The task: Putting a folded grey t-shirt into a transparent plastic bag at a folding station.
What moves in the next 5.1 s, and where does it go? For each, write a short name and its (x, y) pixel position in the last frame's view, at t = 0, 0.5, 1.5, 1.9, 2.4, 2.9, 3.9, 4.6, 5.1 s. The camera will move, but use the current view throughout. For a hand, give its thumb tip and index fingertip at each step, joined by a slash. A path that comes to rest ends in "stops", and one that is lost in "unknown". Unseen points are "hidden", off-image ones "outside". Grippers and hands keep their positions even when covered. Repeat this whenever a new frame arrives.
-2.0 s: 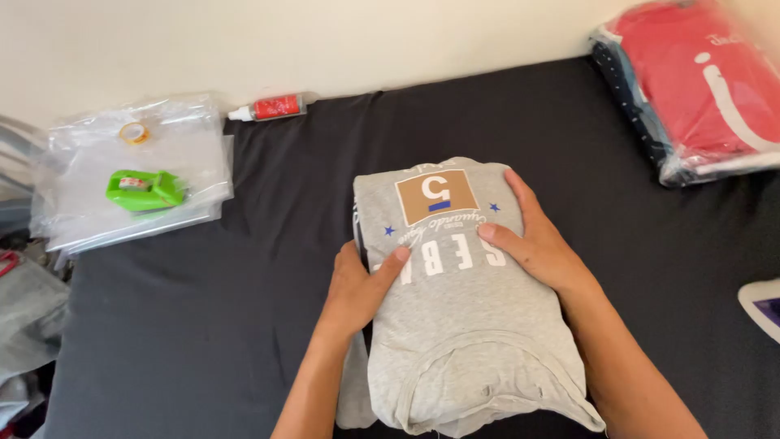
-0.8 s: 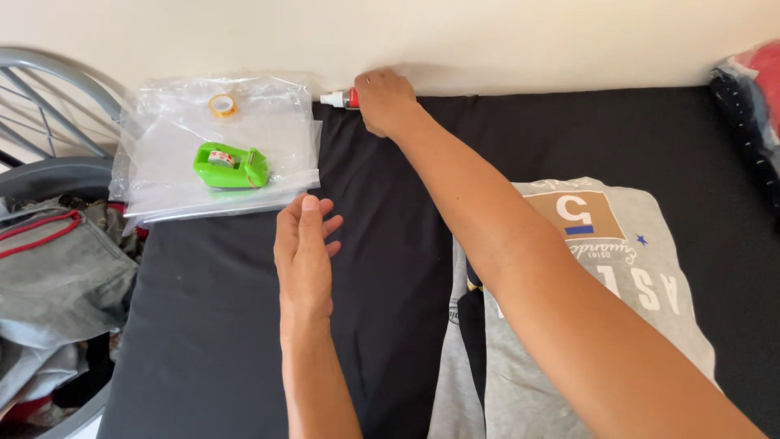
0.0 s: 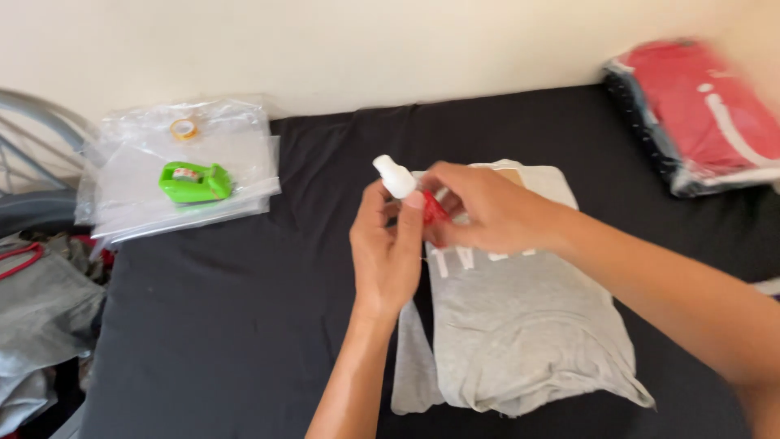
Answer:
folded grey t-shirt stack: (514, 287) (511, 281) (509, 279) (516, 281) (497, 282) (515, 294) (494, 290) (518, 292) (525, 294)
small red spray bottle: (417, 198) (743, 315) (747, 320) (753, 325) outside outside (674, 210) (579, 111) (476, 170)
left hand: (411, 195)/(407, 177) (636, 340)/(595, 258) (609, 333)/(569, 259) (628, 355)/(589, 269) (624, 369)/(639, 334) (634, 362)/(652, 340) (562, 188)/(515, 169) (513, 213)/(465, 172) (527, 356)/(468, 308)
right hand: (433, 232)/(418, 196) (709, 336)/(665, 281) (773, 276)/(704, 298) outside/(718, 298) outside/(771, 351) outside/(752, 354) (628, 153)/(623, 192) (508, 107)/(549, 135) (379, 218)/(386, 200)

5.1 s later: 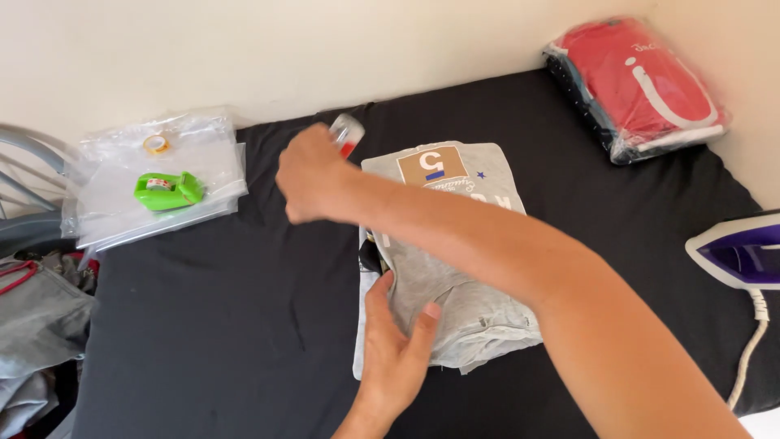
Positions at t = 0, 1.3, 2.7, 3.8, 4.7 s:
folded grey t-shirt stack: (451, 262) (466, 249) stops
small red spray bottle: (341, 140) (260, 113) (293, 113) stops
green tape dispenser: (169, 190) (169, 190) (169, 190) (132, 132) (578, 171)
transparent plastic bag: hidden hidden (117, 143) (130, 147) (130, 185)
left hand: (431, 306)/(389, 275) (237, 224)/(199, 211) (202, 205)/(151, 188) (202, 204)/(135, 193) (177, 214)/(173, 206)
right hand: (304, 202)/(312, 187) (265, 124)/(256, 90) (186, 135)/(171, 107) (155, 152)/(174, 131) (571, 189)/(605, 181)

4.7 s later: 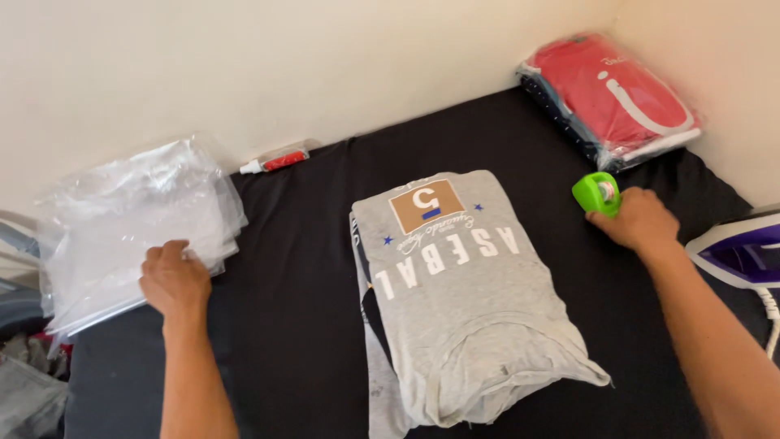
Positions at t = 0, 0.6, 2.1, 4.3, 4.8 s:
green tape dispenser: (597, 195) (680, 211) (635, 218) stops
transparent plastic bag: (140, 226) (282, 34) (256, 352) hidden hidden
left hand: (186, 253)/(183, 244) (182, 18)/(205, 42) (94, 325)/(135, 330) outside (185, 292)/(116, 256)
right hand: (591, 214)/(626, 205) (652, 217)/(702, 179) (352, 206)/(343, 168) unknown

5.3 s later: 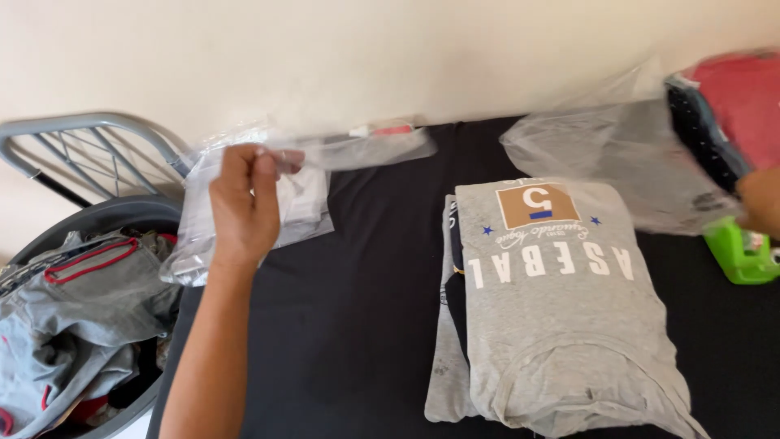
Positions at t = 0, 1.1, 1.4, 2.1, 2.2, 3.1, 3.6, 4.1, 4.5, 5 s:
transparent plastic bag: (622, 159) (625, 140) (625, 140) (625, 140) (625, 140) (625, 140) (616, 148) (590, 163) (569, 169) (606, 167)
transparent plastic bag: (323, 156) (539, 150) (533, 187) (581, 200) (547, 182) (153, 306) stops
left hand: (265, 156)/(270, 157) (414, 132)/(397, 125) (443, 128)/(419, 106) (481, 153)/(478, 109) (438, 143)/(426, 101) (219, 193)/(156, 162) (508, 173)/(478, 127) (495, 147)/(492, 138) (454, 144)/(447, 130) (498, 164)/(484, 155)
right hand: (728, 228)/(719, 184) (739, 126)/(758, 90) (721, 233)/(719, 211) (755, 193)/(758, 163) (750, 184)/(743, 158) (646, 207)/(648, 168) (586, 160)/(622, 160) (658, 180)/(666, 184) (654, 181)/(630, 191) (689, 164)/(684, 165)

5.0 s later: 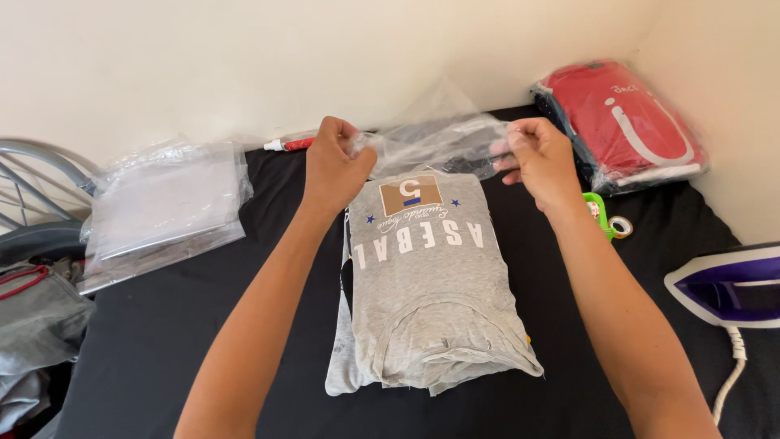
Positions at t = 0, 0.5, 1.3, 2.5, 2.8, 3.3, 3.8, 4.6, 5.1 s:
transparent plastic bag: (433, 137) (420, 137) (414, 138) (420, 147) (413, 143) (413, 143) (414, 140) (407, 144) (415, 146)
left hand: (362, 144)/(349, 137) (349, 168)/(342, 169) (345, 205)/(343, 205) (349, 213)/(345, 212) (349, 210)/(348, 209) (348, 208)/(345, 210) (351, 204)/(346, 199) (341, 191)/(336, 193) (344, 200)/(360, 203)
right hand: (512, 134)/(511, 136) (483, 164)/(492, 150) (469, 202)/(466, 192) (480, 204)/(478, 200) (481, 197)/(478, 191) (479, 194)/(481, 190) (472, 204)/(471, 191) (472, 201)/(475, 190) (476, 193)/(471, 195)

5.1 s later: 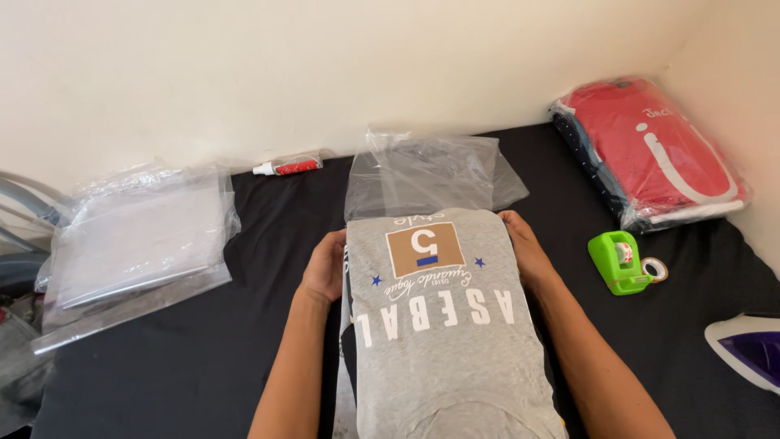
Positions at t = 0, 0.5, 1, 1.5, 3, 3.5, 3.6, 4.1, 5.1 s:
folded grey t-shirt stack: (441, 341) (443, 345) (445, 351) (439, 356) (431, 360) (443, 360) (438, 356) stops
transparent plastic bag: (429, 174) (424, 176) (434, 179) (434, 191) (407, 195) (414, 196) (419, 197) (411, 195) (411, 194)
left hand: (344, 230)/(363, 233) (343, 227)/(365, 232) (344, 240)/(364, 246) (361, 238)/(356, 228) (333, 274)/(329, 269) (341, 274)/(345, 268) (341, 283)/(343, 270) (332, 272)/(323, 268) (329, 268)/(327, 262)
right hand: (494, 223)/(488, 224) (493, 214)/(483, 212) (484, 229)/(477, 224) (474, 241)/(464, 226) (477, 250)/(477, 242) (483, 234)/(466, 234) (480, 237)/(463, 239) (479, 250)/(479, 236) (475, 249)/(475, 232)

